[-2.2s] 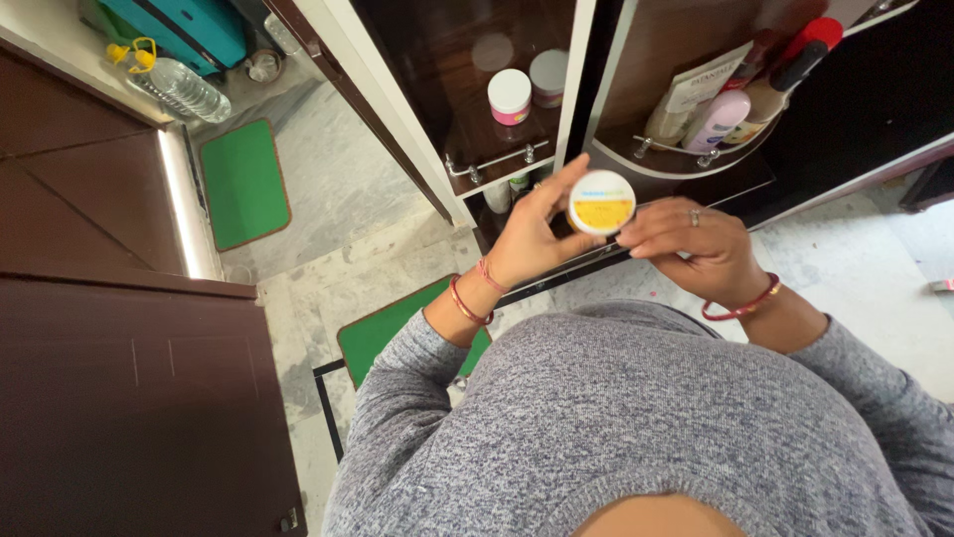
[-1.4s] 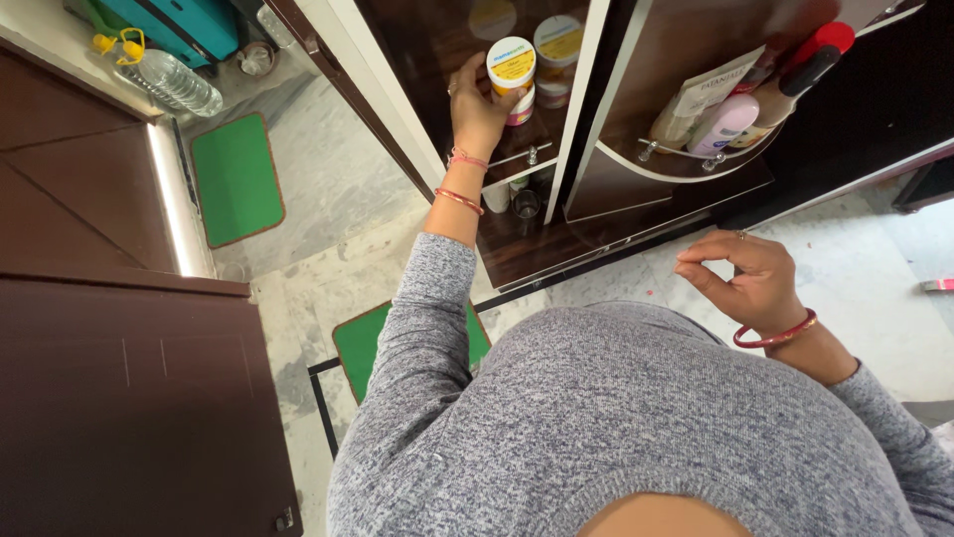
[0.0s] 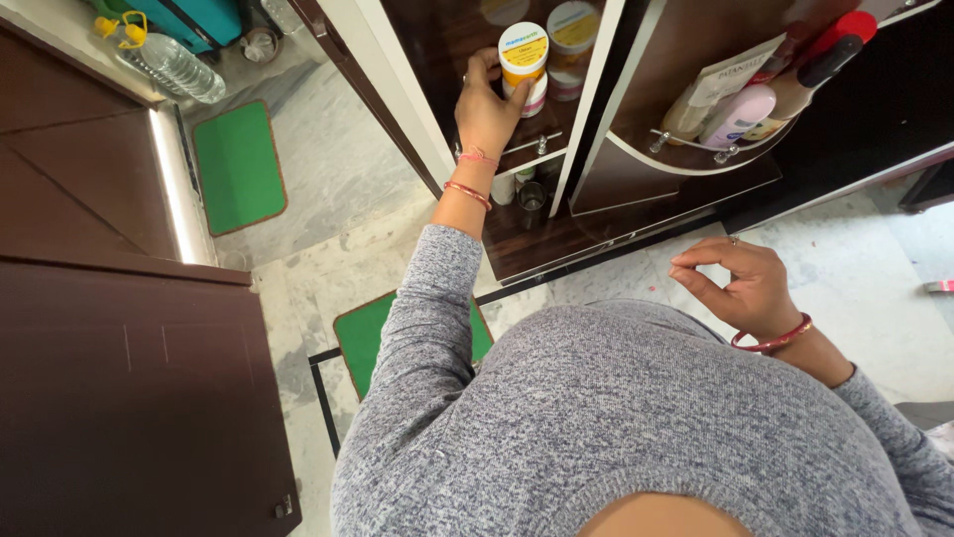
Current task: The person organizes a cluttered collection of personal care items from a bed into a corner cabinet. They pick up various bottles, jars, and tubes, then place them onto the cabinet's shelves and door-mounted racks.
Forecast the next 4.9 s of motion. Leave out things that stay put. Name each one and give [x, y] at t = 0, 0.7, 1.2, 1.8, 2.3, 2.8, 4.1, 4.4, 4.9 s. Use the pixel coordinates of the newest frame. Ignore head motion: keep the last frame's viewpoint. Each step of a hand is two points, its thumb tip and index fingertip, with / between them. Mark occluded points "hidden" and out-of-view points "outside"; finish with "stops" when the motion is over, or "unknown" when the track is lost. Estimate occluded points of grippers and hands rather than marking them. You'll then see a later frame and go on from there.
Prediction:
left hand: [531, 84]/[495, 48] [526, 110]/[492, 70] [523, 109]/[490, 65] [948, 328]/outside outside outside outside outside outside
right hand: [677, 275]/[678, 262] [675, 280]/[678, 268] [707, 293]/[711, 282] outside outside outside outside outside outside

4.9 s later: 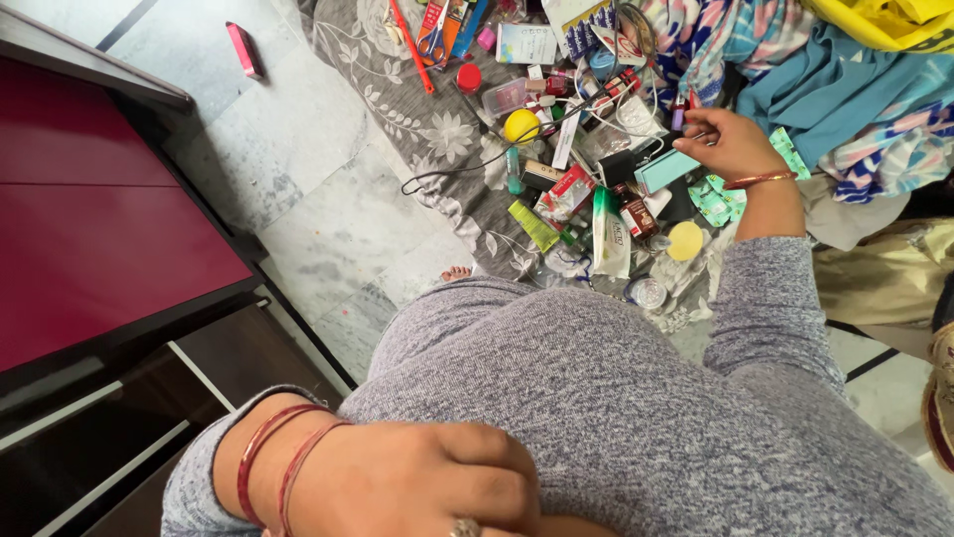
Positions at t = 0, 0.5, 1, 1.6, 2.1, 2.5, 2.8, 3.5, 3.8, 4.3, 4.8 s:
round all-yellow jar: [522, 127] [522, 127] [522, 127] [522, 127] [519, 138] [475, 272] [486, 226] [434, 301] [292, 367] outside outside
left hand: outside/[502, 531] outside [324, 460]/[310, 440] [328, 389]/[301, 336] [329, 366]/[315, 320] [446, 229]/[480, 224] [439, 187]/[476, 192] [401, 253]/[429, 247] [264, 357]/[294, 310] outside outside
right hand: [678, 146]/[687, 118] [698, 202]/[717, 171] [674, 252]/[693, 226] [506, 159]/[524, 122] [520, 144]/[522, 100] [467, 281]/[462, 227] [497, 277]/[492, 243] [436, 323]/[427, 255] [305, 348]/[297, 304] outside outside

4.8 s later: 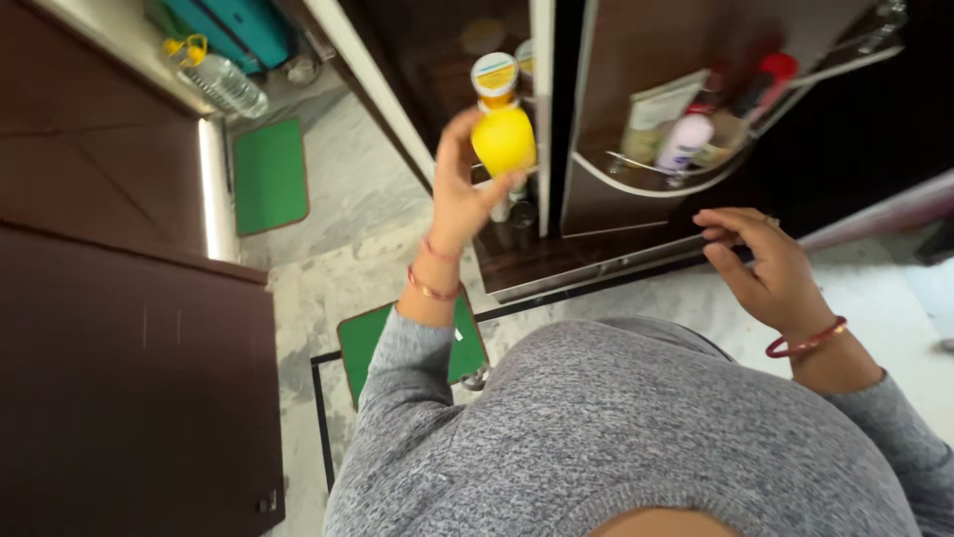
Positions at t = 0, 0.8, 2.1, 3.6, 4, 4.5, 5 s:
round all-yellow jar: [504, 140] [498, 50] hidden hidden hidden hidden hidden
left hand: [523, 173]/[481, 114] [507, 84]/[479, 50] outside outside outside outside outside
right hand: [710, 247]/[705, 214] [672, 247]/[673, 207] outside outside outside outside outside

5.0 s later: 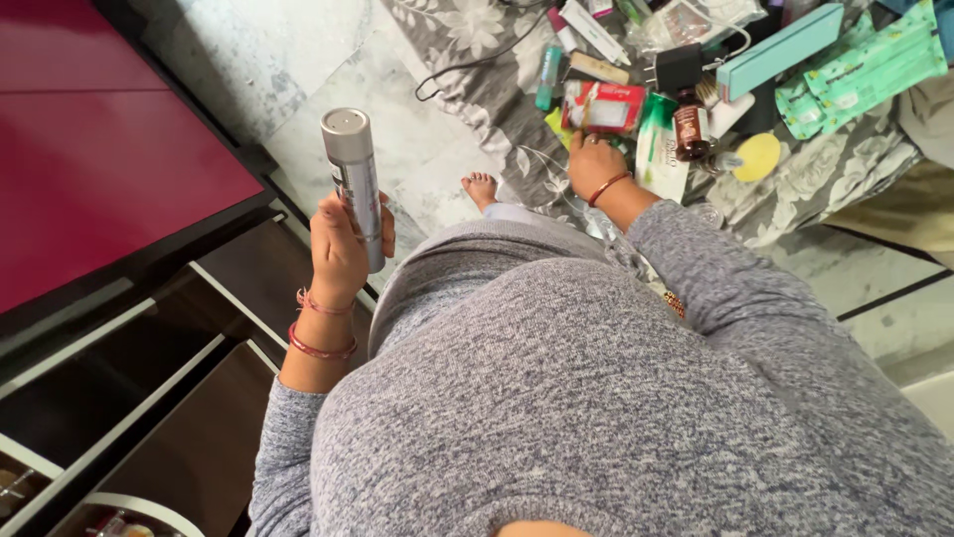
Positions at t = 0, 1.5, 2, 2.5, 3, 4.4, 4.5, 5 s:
tall silver spray can: [355, 186] outside outside outside outside outside outside outside
lime green tube: [560, 127] outside outside outside outside outside outside outside
left hand: [325, 203]/[382, 203] outside outside outside outside outside outside outside
right hand: [579, 156]/[583, 136] outside/[146, 524] outside outside outside outside outside outside

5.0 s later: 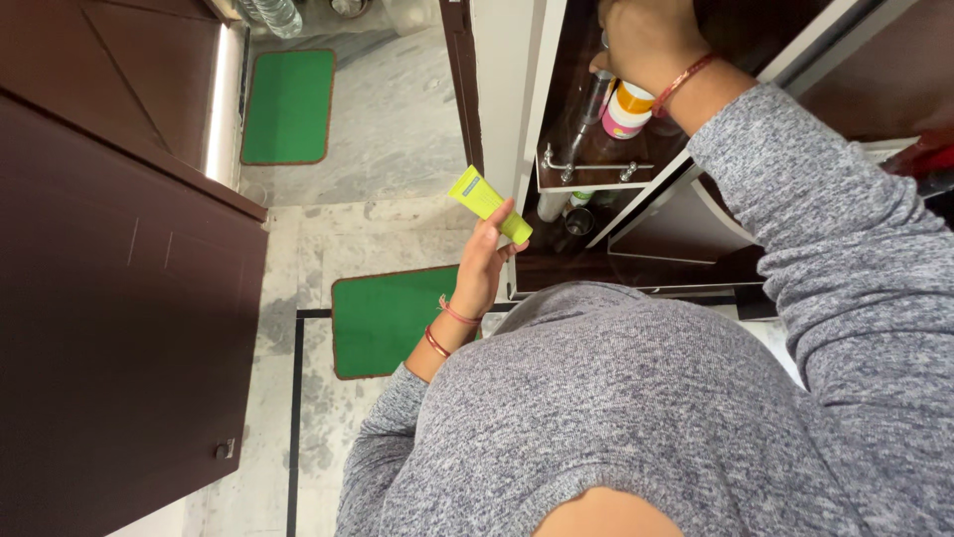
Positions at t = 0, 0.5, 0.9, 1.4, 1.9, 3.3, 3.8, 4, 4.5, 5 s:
lime green tube: [490, 204] [510, 203] [555, 185] [569, 95] [576, 101] [574, 94] [574, 94] [574, 94] hidden hidden
left hand: [489, 230]/[512, 203] [533, 246]/[539, 215] [557, 247]/[560, 208] [530, 266]/[527, 231] [526, 267]/[526, 237] [540, 276]/[538, 246] [625, 281]/[631, 252] [681, 311]/[694, 283] [889, 457]/[930, 454] outside
right hand: [593, 69]/[617, 36] [575, 72]/[612, 47] [575, 160]/[576, 152] [588, 72]/[593, 75] [603, 74]/[609, 78] [618, 84]/[614, 79] [787, 261]/[803, 239] [927, 383]/[950, 367] outside outside

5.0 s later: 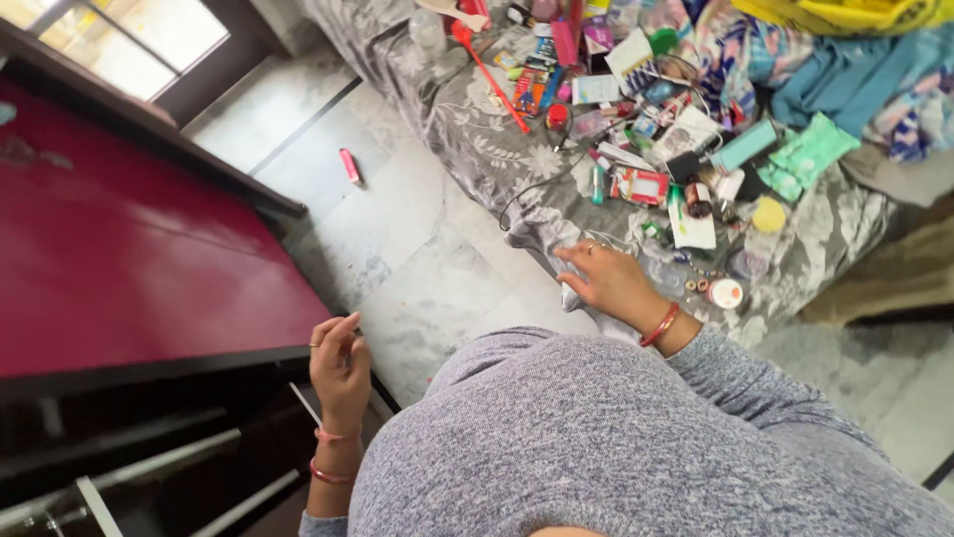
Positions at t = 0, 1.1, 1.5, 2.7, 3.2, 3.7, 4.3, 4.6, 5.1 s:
clear round bottle: [428, 31] [428, 31] [428, 31] [432, 35] [478, 77] [472, 64] stops
left hand: [362, 340]/[357, 316] [363, 339]/[349, 310] [312, 313]/[311, 313] [309, 158]/[304, 163] [305, 164]/[300, 156] [288, 203]/[284, 188] [345, 166]/[349, 148] [416, 150]/[421, 131] [543, 135]/[544, 119]
right hand: [561, 282]/[556, 255] [565, 282]/[573, 254] [514, 199]/[518, 170] [440, 61]/[429, 17] [481, 103]/[481, 56] [476, 96]/[480, 44] [662, 204]/[715, 175] [708, 224]/[762, 197] [798, 227]/[838, 207]

